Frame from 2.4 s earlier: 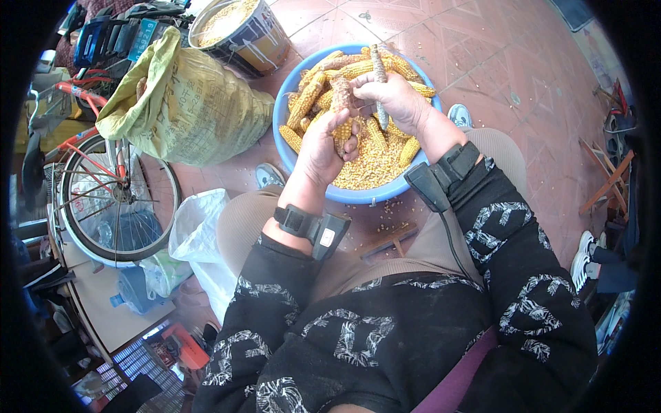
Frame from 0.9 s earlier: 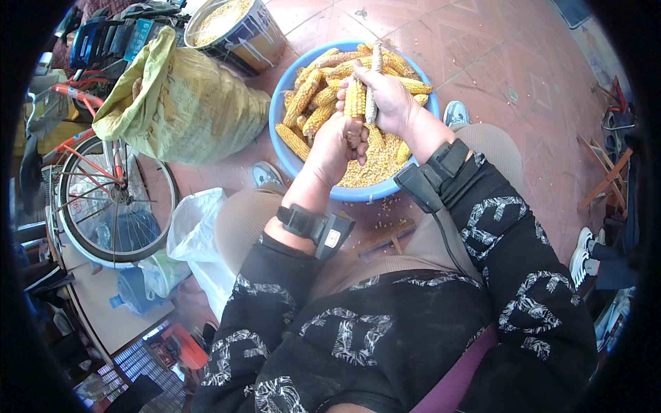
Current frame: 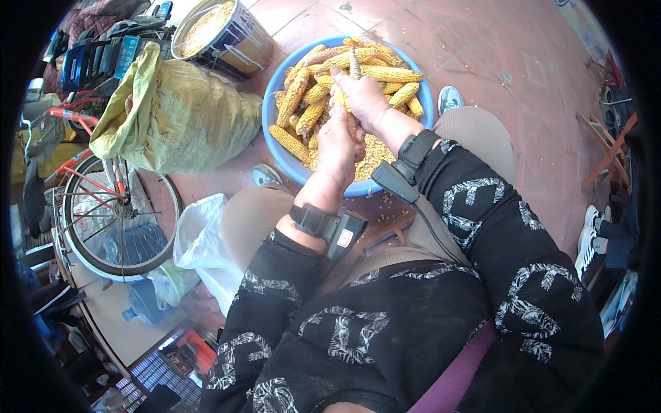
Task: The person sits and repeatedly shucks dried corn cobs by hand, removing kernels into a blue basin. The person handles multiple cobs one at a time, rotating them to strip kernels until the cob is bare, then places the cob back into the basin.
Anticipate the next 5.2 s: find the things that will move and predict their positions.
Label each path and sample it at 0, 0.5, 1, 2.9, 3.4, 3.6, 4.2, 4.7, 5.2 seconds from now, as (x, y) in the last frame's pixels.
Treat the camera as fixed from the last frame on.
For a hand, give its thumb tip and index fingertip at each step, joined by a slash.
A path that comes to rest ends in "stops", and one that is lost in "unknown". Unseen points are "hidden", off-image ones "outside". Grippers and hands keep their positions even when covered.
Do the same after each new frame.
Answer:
slender partly shelled corn cob: (344, 109) (344, 106) (338, 107) (340, 106) (341, 102) (343, 100) (338, 97) (343, 103) (331, 100)
left hand: (338, 104)/(355, 123) (331, 102)/(353, 116) (325, 102)/(346, 112) (340, 102)/(350, 109) (333, 101)/(345, 112) (344, 103)/(350, 109) (330, 100)/(345, 110) (347, 100)/(359, 114) (322, 100)/(348, 98)
right hand: (334, 70)/(334, 90) (335, 60)/(331, 83) (338, 55)/(328, 84) (326, 73)/(328, 93) (334, 61)/(331, 87) (333, 60)/(331, 87) (334, 56)/(331, 81) (327, 68)/(334, 92) (334, 63)/(329, 83)

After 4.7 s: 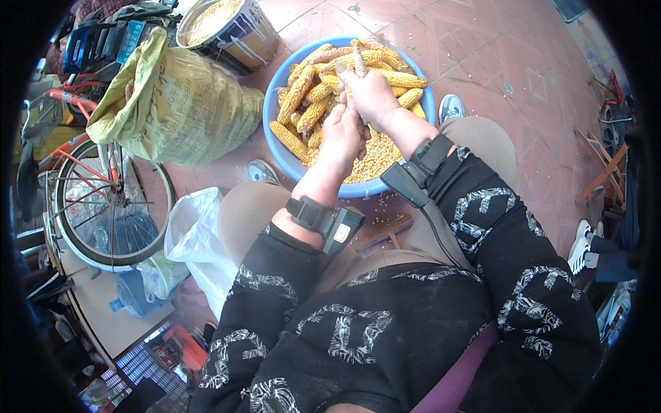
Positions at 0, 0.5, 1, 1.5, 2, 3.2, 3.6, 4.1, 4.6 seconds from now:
grey bare corn cob: (362, 76) (365, 78) (365, 75) (365, 76) (367, 79) (363, 87) (355, 88) (374, 71) (369, 73)
slender partly shelled corn cob: (349, 103) (337, 99) (346, 97) (350, 99) (350, 103) (335, 100) (335, 105) (338, 105) (340, 104)
left hand: (353, 100)/(364, 115) (328, 98)/(355, 98) (337, 96)/(352, 110) (354, 97)/(346, 110) (355, 101)/(355, 116) (322, 97)/(345, 105) (324, 99)/(343, 107) (327, 99)/(351, 99) (340, 98)/(352, 111)
right hand: (335, 67)/(340, 91) (343, 62)/(336, 82) (345, 54)/(336, 75) (342, 59)/(341, 82) (340, 69)/(347, 92) (340, 97)/(342, 102) (340, 102)/(338, 102) (351, 81)/(345, 84) (349, 83)/(347, 89)

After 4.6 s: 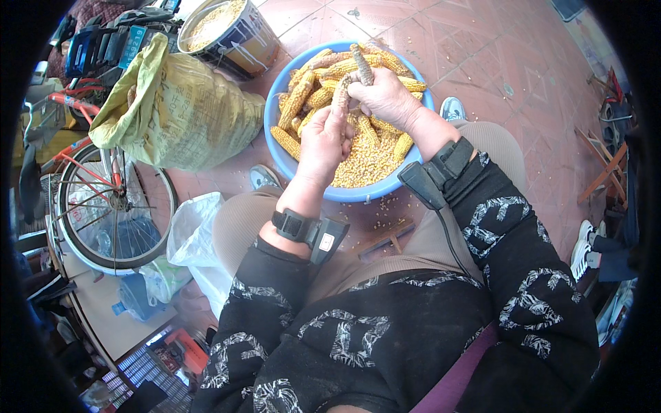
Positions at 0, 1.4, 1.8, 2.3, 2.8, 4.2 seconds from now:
left hand: (340, 104)/(352, 116) (336, 105)/(343, 102) (342, 105)/(341, 99) (344, 113)/(331, 102) (342, 117)/(329, 103) (224, 83)/(229, 91)
right hand: (348, 89)/(346, 94) (347, 89)/(341, 91) (349, 86)/(339, 88) (347, 87)/(340, 90) (344, 93)/(340, 93) (355, 90)/(356, 84)

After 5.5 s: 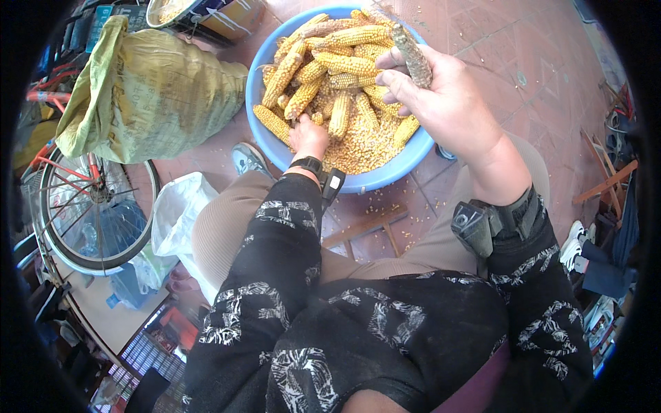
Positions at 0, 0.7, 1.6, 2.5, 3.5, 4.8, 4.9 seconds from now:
grey bare corn cob: (415, 62) (373, 86) (367, 76) (360, 77) (361, 73) (358, 92) (359, 93)
stubby yellow corn ear: (315, 120) (361, 140) (354, 122) (346, 125) (355, 138) (342, 138) (343, 137)
left hand: (319, 126)/(305, 119) (365, 108)/(370, 110) (337, 89)/(357, 105) (335, 88)/(349, 87) (351, 97)/(360, 115) (331, 101)/(345, 110) (334, 102)/(348, 111)
right hand: (387, 74)/(383, 61) (343, 70)/(335, 86) (342, 52)/(334, 72) (335, 54)/(325, 72) (333, 71)/(338, 88) (341, 112)/(337, 108) (346, 108)/(343, 107)

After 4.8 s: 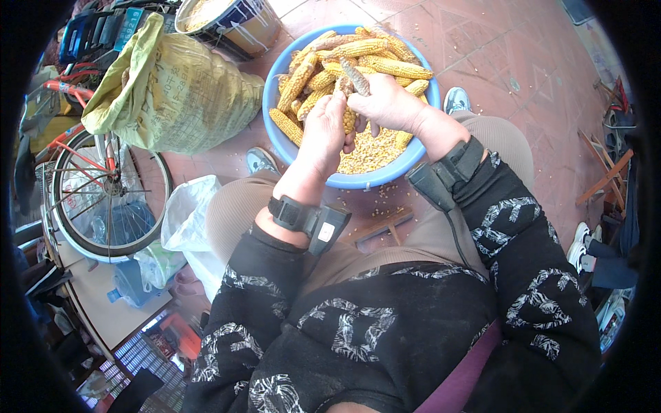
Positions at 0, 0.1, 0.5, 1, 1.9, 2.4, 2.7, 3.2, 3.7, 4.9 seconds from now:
grey bare corn cob: (360, 87) (362, 88) (379, 73) (378, 69) (377, 75) (373, 69) (367, 66) (372, 71) (365, 76) (366, 77)
stubby yellow corn ear: (347, 109) (348, 109) (347, 98) (346, 95) (354, 102) (349, 97) (356, 100) (341, 96) (344, 95) (351, 99)
left hand: (339, 93)/(350, 102) (341, 94)/(353, 103) (353, 98)/(355, 96) (354, 98)/(344, 95) (361, 106)/(369, 102) (361, 110)/(340, 93) (366, 111)/(351, 92) (328, 84)/(352, 89) (328, 85)/(352, 87) (342, 87)/(358, 99)
right hand: (347, 101)/(344, 101) (351, 99)/(348, 101) (352, 74)/(349, 83) (353, 57)/(352, 79) (355, 56)/(351, 77) (348, 52)/(346, 77) (343, 64)/(351, 82) (347, 65)/(344, 80) (353, 87)/(351, 93) (340, 63)/(346, 56)

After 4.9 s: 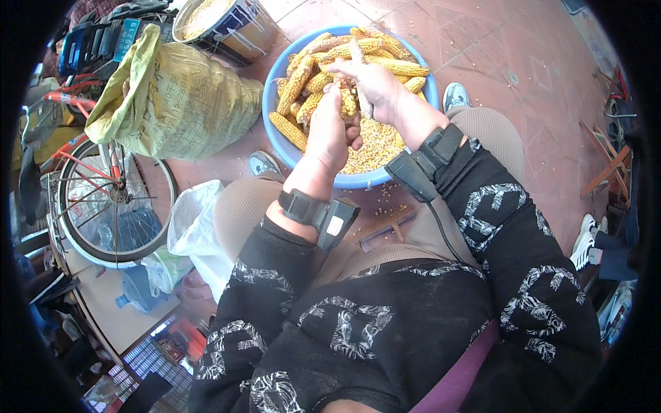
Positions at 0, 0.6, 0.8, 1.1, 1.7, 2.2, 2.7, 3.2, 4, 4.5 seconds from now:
right hand: (334, 65)/(341, 57) (327, 78)/(329, 81) (331, 72)/(334, 75) (334, 61)/(324, 67) (334, 62)/(329, 71) (338, 64)/(344, 65) (333, 62)/(326, 77) (328, 69)/(333, 65) (332, 61)/(329, 83) (336, 54)/(326, 78)

